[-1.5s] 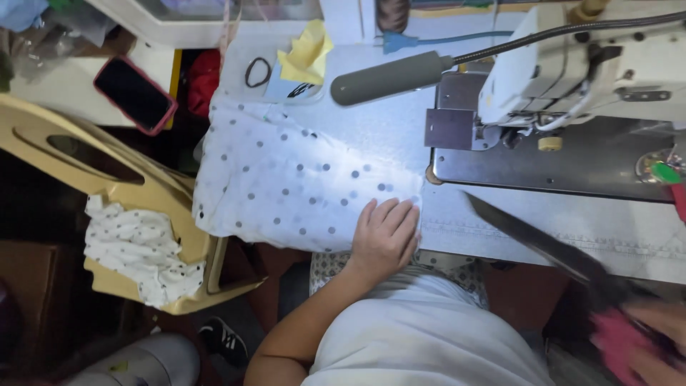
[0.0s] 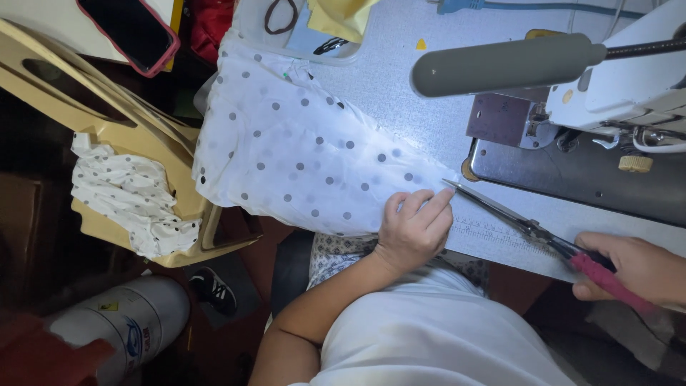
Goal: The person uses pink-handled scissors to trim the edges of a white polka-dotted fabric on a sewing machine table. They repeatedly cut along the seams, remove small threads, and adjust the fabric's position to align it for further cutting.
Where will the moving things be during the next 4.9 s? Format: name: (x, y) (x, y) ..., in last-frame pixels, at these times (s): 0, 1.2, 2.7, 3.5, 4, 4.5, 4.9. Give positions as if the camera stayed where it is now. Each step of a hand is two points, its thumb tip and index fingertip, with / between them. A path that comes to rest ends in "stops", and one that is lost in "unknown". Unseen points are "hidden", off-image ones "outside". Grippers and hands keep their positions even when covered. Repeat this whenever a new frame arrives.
pink-handled scissors: (535, 232) (517, 228) (514, 229) (515, 229) (506, 223) (494, 217) (493, 218)
right hand: (568, 290)/(591, 272) (545, 288)/(574, 268) (532, 289)/(570, 274) (534, 284)/(574, 279) (525, 277)/(562, 270) (512, 275)/(547, 262) (510, 272)/(548, 266)

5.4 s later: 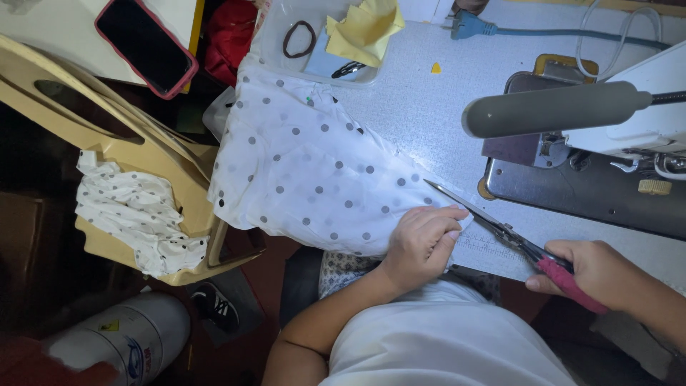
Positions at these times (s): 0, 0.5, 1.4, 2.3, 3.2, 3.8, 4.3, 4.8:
pink-handled scissors: (508, 233) (488, 225) (487, 228) (493, 235) (492, 237) (483, 235) stops
white polka-dotted fabric garment: (324, 173) (324, 176) (330, 181) (336, 182) (336, 175) stops
left hand: (453, 231)/(459, 231) (448, 231)/(456, 233) (320, 109)/(322, 88) (338, 94)/(342, 98) (399, 154)/(398, 162) stops
right hand: (527, 285)/(565, 280) (506, 279)/(542, 268) (502, 281)/(539, 275) (506, 290)/(537, 287) (508, 292)/(538, 289) (494, 289)/(524, 285) (493, 291)/(520, 293) (492, 287)/(519, 296)

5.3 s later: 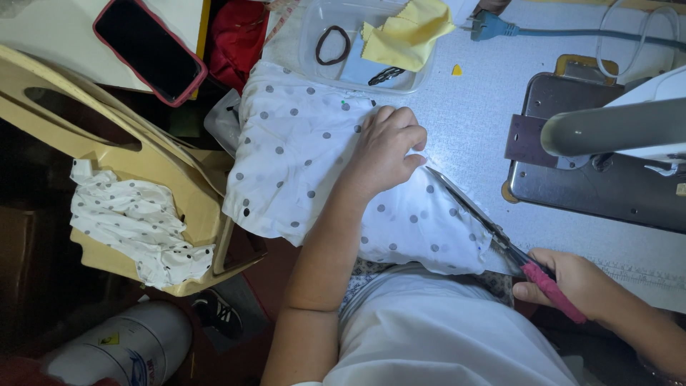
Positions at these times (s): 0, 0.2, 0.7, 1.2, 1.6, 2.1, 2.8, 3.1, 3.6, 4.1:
pink-handled scissors: (498, 235) (496, 232) (498, 230) (498, 228) (498, 226) (494, 231) (497, 235) (498, 240) (477, 227) (475, 225)
white polka-dotted fabric garment: (353, 180) (353, 180) (354, 181) (355, 181) (358, 186) (364, 194) (363, 197) stops
left hand: (422, 161)/(414, 155) (422, 158)/(413, 153) (405, 154)/(417, 148) (372, 135)/(374, 115) (364, 129)/(361, 132) (408, 168)/(411, 157) (422, 174)/(433, 142) (425, 172)/(429, 137) (422, 171)/(428, 121) (416, 173)/(429, 124)
right hand: (511, 290)/(540, 288) (503, 284)/(533, 282) (501, 281)/(532, 283) (501, 277)/(535, 282) (505, 278)/(542, 281) (504, 287)/(539, 288) (497, 292)/(542, 292) (502, 304)/(535, 295) (475, 290)/(510, 278) (467, 285)/(511, 281)

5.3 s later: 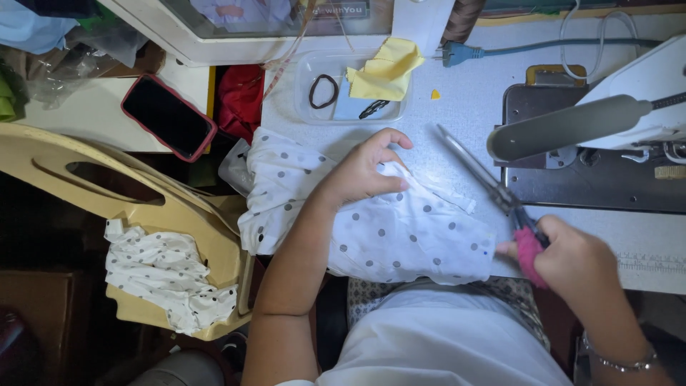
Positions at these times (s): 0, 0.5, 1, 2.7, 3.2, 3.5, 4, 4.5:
pink-handled scissors: (504, 197) (503, 151) stops
thin strip of white fabric: (442, 193) (442, 193) (463, 196) hidden hidden hidden hidden hidden
left hand: (407, 186)/(409, 151) (363, 179)/(374, 152) (343, 163)/(347, 152) (336, 151)/(342, 144) (340, 144)/(335, 143) (335, 154)/(335, 154) (343, 153)/(344, 151) (343, 148)/(337, 146)
right hand: (496, 247)/(535, 259) (499, 209)/(526, 194) (475, 201)/(479, 202) (654, 283)/(678, 273) (469, 239)/(480, 228) (475, 239)/(486, 243) (476, 239)/(487, 238) (476, 241)/(488, 236)

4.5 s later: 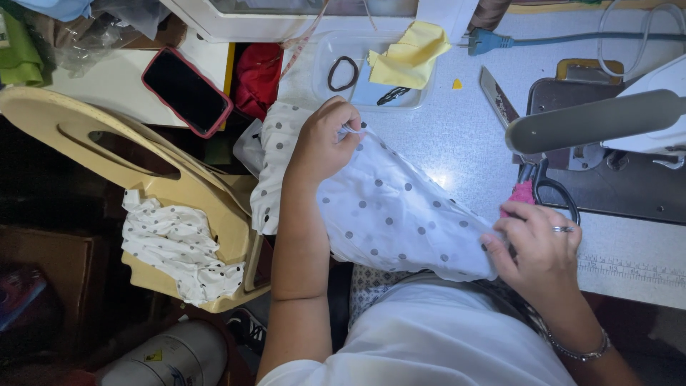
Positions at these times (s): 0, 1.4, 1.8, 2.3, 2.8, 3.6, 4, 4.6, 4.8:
left hand: (357, 134)/(351, 131) (352, 146)/(334, 141) (332, 159)/(361, 140) (341, 142)/(350, 143) (341, 124)/(343, 129) (363, 161)/(356, 137) (385, 162)/(385, 157) (387, 169)/(384, 170) (382, 166)/(381, 172)
right hand: (485, 239)/(499, 235) (482, 251)/(487, 250) (470, 267)/(468, 265) (471, 269)/(469, 263) (488, 258)/(491, 248) (525, 220)/(545, 195) (550, 216)/(563, 200) (453, 216)/(455, 196) (424, 187)/(423, 174)

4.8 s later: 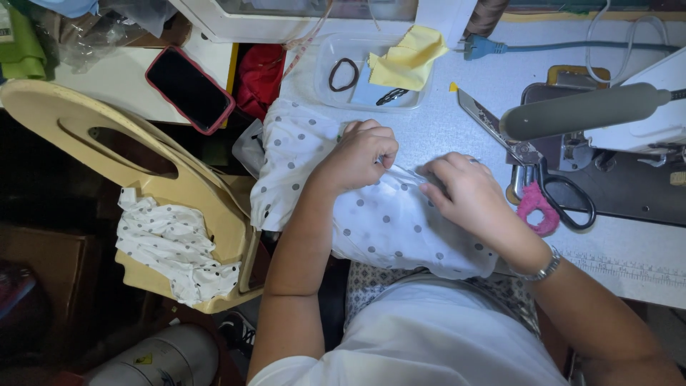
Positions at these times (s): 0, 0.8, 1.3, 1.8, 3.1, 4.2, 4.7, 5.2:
pink-handled scissors: (525, 153) (525, 153) (525, 153) (525, 153) (525, 153) (527, 153) (517, 200) (501, 215)
left hand: (384, 164)/(384, 170) (369, 168)/(375, 177) (390, 168)/(391, 168) (399, 169)/(396, 174) (403, 163)/(401, 173) (403, 163)/(402, 172) (403, 161)/(403, 171) (400, 158)/(399, 172)
right hand: (425, 185)/(424, 173) (418, 194)/(413, 177) (417, 189)/(415, 181) (415, 184)/(423, 182) (471, 240)/(466, 221) (563, 207)/(569, 194) (529, 254)/(539, 243) (530, 269)/(556, 259)

